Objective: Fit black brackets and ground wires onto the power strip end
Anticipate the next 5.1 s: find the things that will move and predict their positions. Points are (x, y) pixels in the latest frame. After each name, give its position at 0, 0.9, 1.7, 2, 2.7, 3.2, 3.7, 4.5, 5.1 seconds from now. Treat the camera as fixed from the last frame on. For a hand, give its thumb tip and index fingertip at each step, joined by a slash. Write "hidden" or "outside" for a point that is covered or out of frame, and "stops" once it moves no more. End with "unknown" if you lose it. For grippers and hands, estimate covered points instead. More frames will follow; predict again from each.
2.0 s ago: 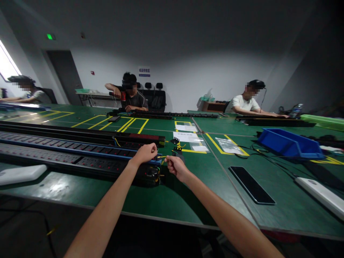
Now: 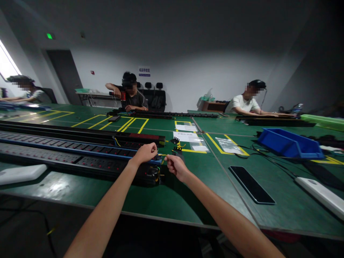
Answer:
left hand: (156, 152)/(156, 152) (162, 149)/(160, 152) (160, 149)/(157, 152) (160, 152)/(159, 154) (161, 151)/(159, 152) (162, 152)/(160, 154) (163, 154)/(161, 156) (155, 150)/(158, 150) (159, 149)/(161, 148)
right hand: (166, 155)/(166, 160) (166, 152)/(166, 157) (168, 154)/(167, 154) (167, 154)/(166, 155) (165, 156)/(164, 156) (166, 156)/(165, 157) (166, 154)/(166, 157) (163, 160)/(164, 157) (172, 150)/(174, 153)

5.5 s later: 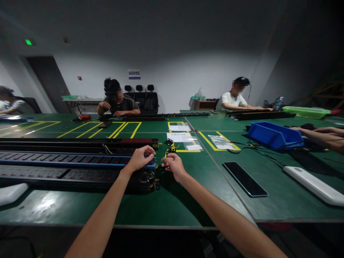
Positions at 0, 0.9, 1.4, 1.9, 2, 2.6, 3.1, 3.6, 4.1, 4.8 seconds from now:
left hand: (154, 155)/(155, 153) (160, 159)/(157, 158) (160, 159)/(157, 158) (159, 158)/(157, 158) (159, 159)/(157, 158) (159, 158)/(157, 159) (159, 159)/(158, 159) (159, 157)/(158, 158) (158, 158)/(157, 157) (155, 151)/(153, 150)
right hand: (163, 158)/(166, 156) (159, 158)/(162, 161) (158, 158)/(163, 164) (159, 158)/(160, 164) (159, 158)/(160, 164) (159, 159)/(161, 165) (159, 160)/(160, 165) (158, 160)/(161, 165) (155, 162)/(159, 169) (162, 158)/(161, 160)

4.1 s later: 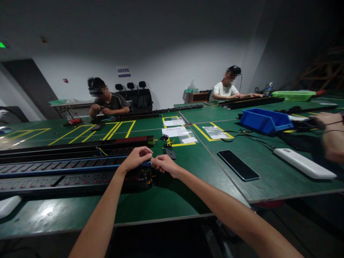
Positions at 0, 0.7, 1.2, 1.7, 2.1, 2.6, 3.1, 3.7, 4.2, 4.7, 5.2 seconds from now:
left hand: (153, 155)/(153, 154) (149, 149)/(147, 148) (150, 150)/(147, 149) (150, 150)/(147, 149) (150, 151)/(148, 151) (150, 151)/(148, 150) (151, 151)/(149, 151) (146, 148)/(146, 148) (146, 148)/(146, 148) (147, 149)/(147, 149) (146, 154)/(148, 152)
right hand: (150, 160)/(155, 166) (157, 155)/(157, 156) (157, 159)/(155, 156) (158, 165)/(153, 157) (157, 165)/(152, 158) (156, 161)/(156, 162) (160, 160)/(158, 163) (160, 160)/(160, 163) (160, 161)/(159, 162) (156, 156)/(158, 163) (156, 156)/(158, 163)

